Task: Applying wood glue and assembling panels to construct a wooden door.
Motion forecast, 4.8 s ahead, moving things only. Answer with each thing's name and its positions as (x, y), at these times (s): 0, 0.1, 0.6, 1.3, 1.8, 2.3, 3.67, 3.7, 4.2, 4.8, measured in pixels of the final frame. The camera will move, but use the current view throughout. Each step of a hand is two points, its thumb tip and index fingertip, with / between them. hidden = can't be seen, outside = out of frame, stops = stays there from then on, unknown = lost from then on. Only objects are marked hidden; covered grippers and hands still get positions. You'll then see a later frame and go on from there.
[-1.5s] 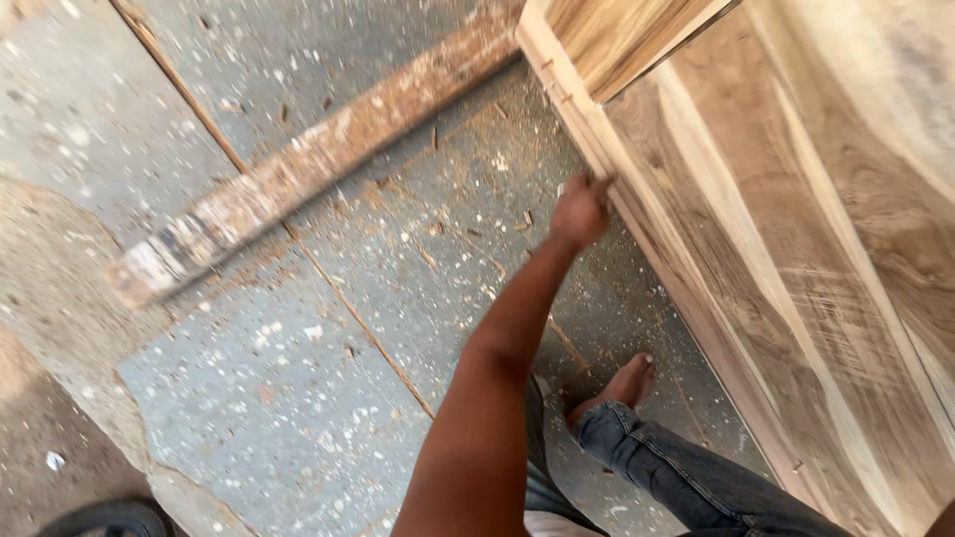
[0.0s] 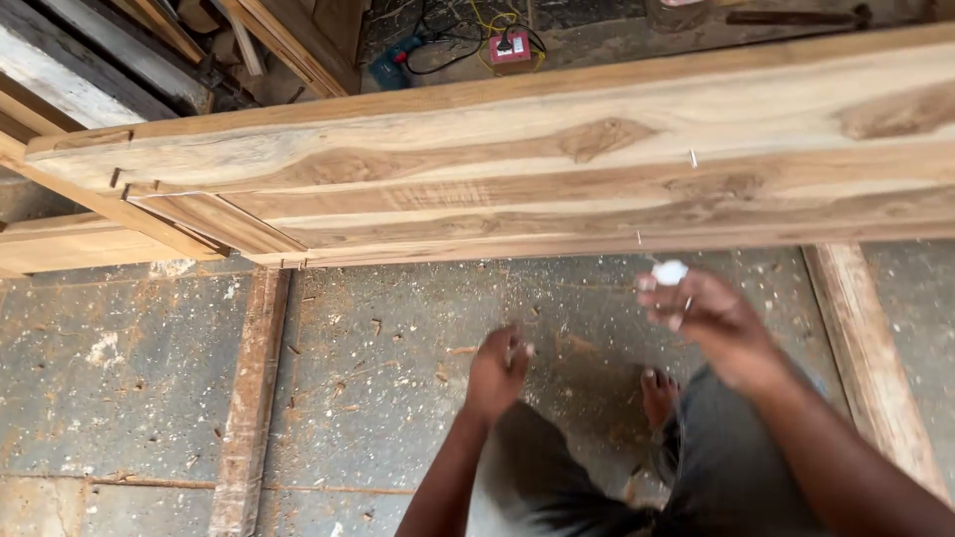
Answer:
left hand: (526, 350)/(518, 328) (520, 384)/(507, 355) (617, 467)/(571, 430) (591, 507)/(546, 515) (521, 403)/(485, 425) (391, 159)/(378, 184) (435, 161)/(421, 179) (435, 160)/(420, 178) (458, 149)/(442, 162) (502, 176)/(487, 208)
right hand: (666, 316)/(654, 285) (668, 316)/(650, 273) (657, 365)/(628, 332) outside outside outside unknown

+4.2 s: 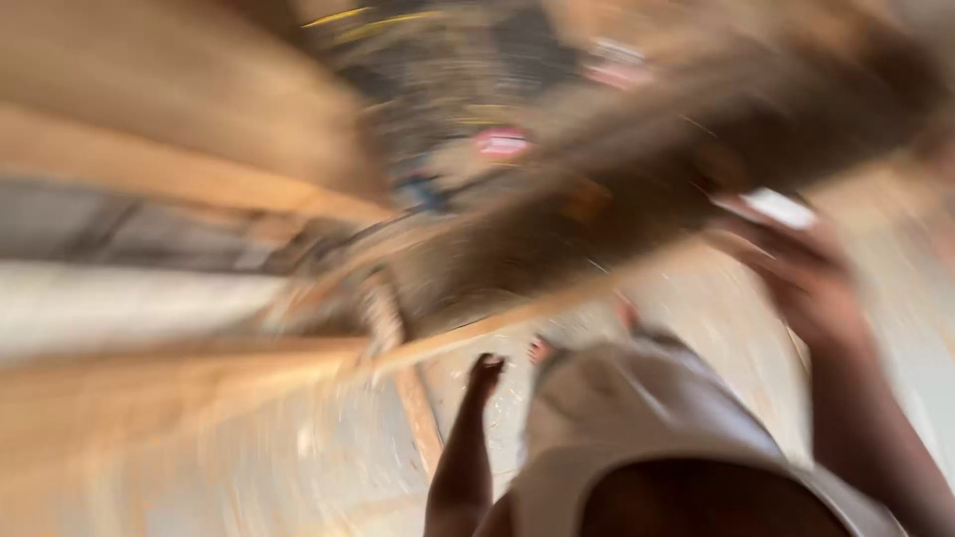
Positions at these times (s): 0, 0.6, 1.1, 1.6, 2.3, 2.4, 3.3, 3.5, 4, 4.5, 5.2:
white plastic glue jar: hidden hidden hidden hidden hidden hidden hidden hidden outside (583, 22) (593, 33)
left hand: (510, 353)/(497, 349) (541, 371)/(535, 381) (539, 370)/(533, 382) (529, 370)/(522, 381) (529, 355)/(516, 361) (528, 356)/(514, 361) (535, 346)/(520, 349) (531, 340)/(516, 342) (582, 217)/(555, 190) (628, 59)/(532, 7) (630, 75)/(544, 15)
right hand: (773, 255)/(760, 211) (662, 78)/(643, 95) (641, 54)/(620, 71) (674, 129)/(643, 98) (722, 148)/(700, 110) (727, 149)/(706, 110) (770, 130)/(771, 81) (762, 77)/(766, 18) outside (656, 31)/(609, 2) (641, 40)/(633, 5)

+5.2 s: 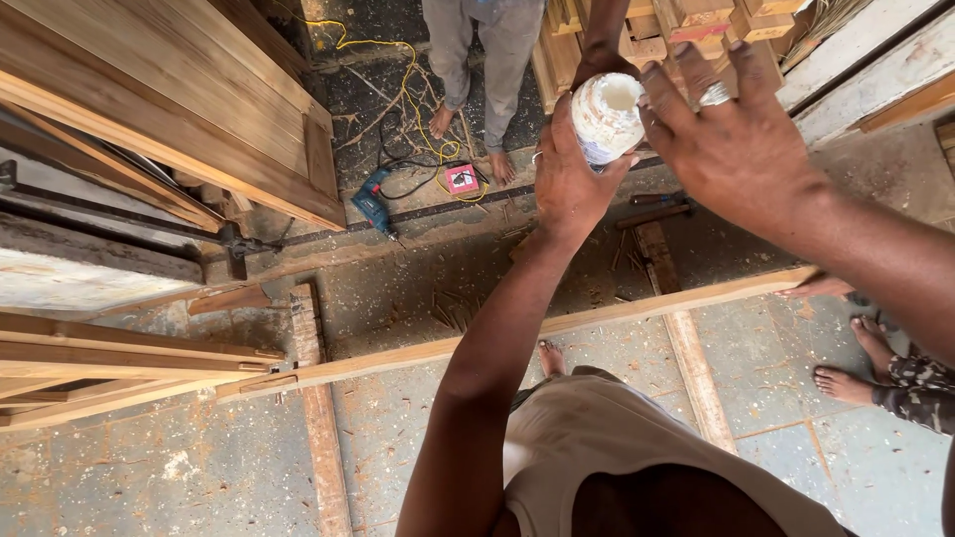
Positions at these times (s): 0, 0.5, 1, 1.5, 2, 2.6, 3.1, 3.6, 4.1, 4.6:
white plastic glue jar: (609, 118) (609, 117) (612, 115) (618, 113) (617, 112) (610, 74) (610, 74) hidden hidden hidden
left hand: (632, 160)/(561, 93) (637, 161)/(560, 93) (641, 157)/(560, 91) (641, 155)/(567, 87) (642, 159)/(567, 88) (636, 164)/(556, 101) (716, 236)/(747, 259) (724, 288)/(738, 306) (668, 364)/(673, 353) (653, 392)/(681, 381)
right hand: (664, 133)/(657, 100) (679, 112)/(660, 77) (678, 136)/(648, 92) (664, 147)/(644, 83) (687, 138)/(664, 85) (734, 222)/(734, 177) (679, 367)/(684, 324) (658, 405)/(669, 361) (669, 429)/(688, 375) (706, 483)/(634, 407)

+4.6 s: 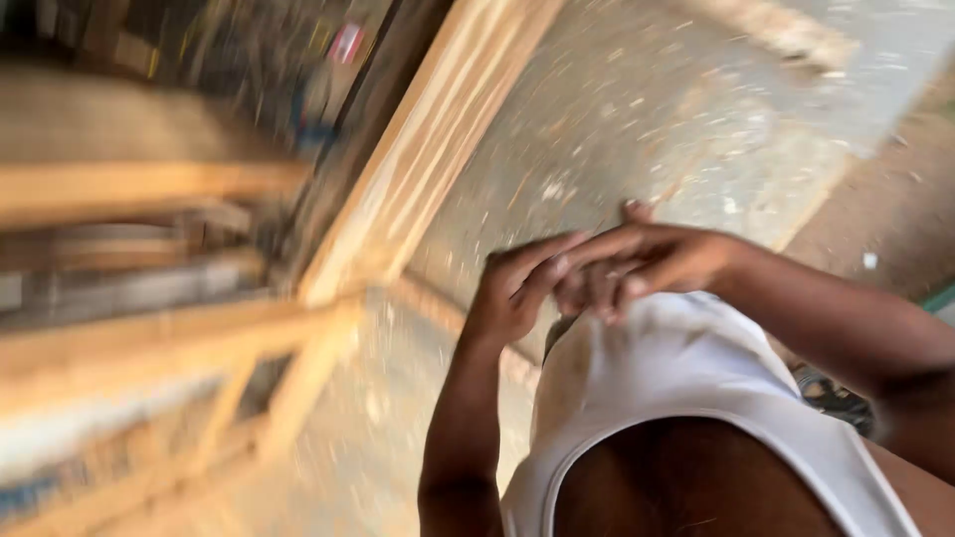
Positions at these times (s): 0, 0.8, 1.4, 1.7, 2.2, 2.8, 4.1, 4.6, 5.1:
left hand: (559, 260)/(576, 232) (553, 291)/(510, 258) (541, 299)/(533, 269) (520, 295)/(498, 272) (493, 291)/(472, 267) (529, 300)/(516, 292) (528, 296)/(525, 275) (489, 285)/(503, 279) (456, 295)/(460, 299)
right hand: (631, 302)/(556, 282) (590, 297)/(523, 280) (592, 326)/(534, 300) (559, 336)/(503, 289) (550, 285)/(510, 268) (582, 281)/(532, 288) (571, 283)/(537, 288) (557, 211)/(506, 261) (500, 287)/(462, 282)

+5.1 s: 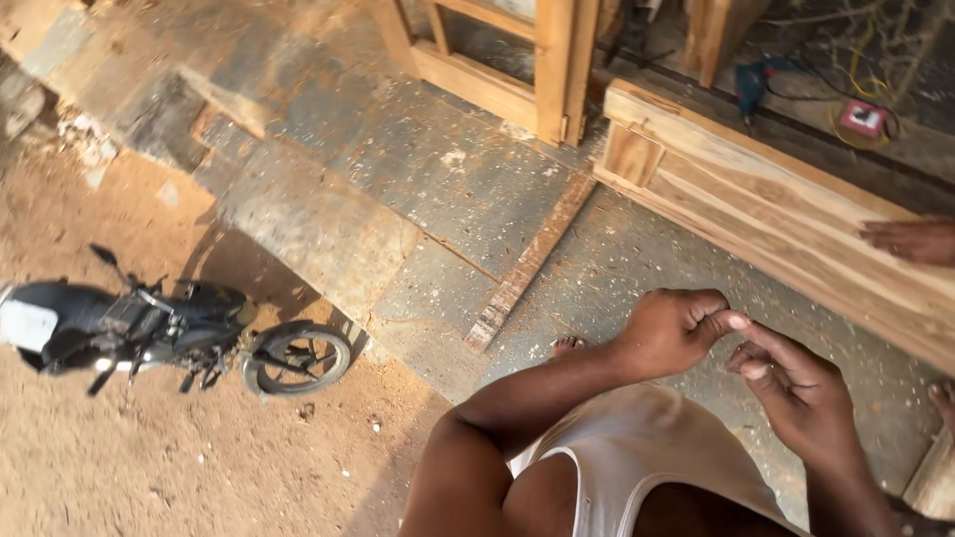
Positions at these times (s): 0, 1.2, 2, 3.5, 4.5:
left hand: (744, 325)/(726, 323) (806, 346)/(801, 304) (660, 300)/(671, 297) (261, 154)/(263, 156) (299, 19)/(301, 4)
right hand: (743, 366)/(741, 321) (878, 384)/(789, 318) (690, 336)/(664, 286) (314, 132)/(312, 121) (320, 19)/(330, 20)

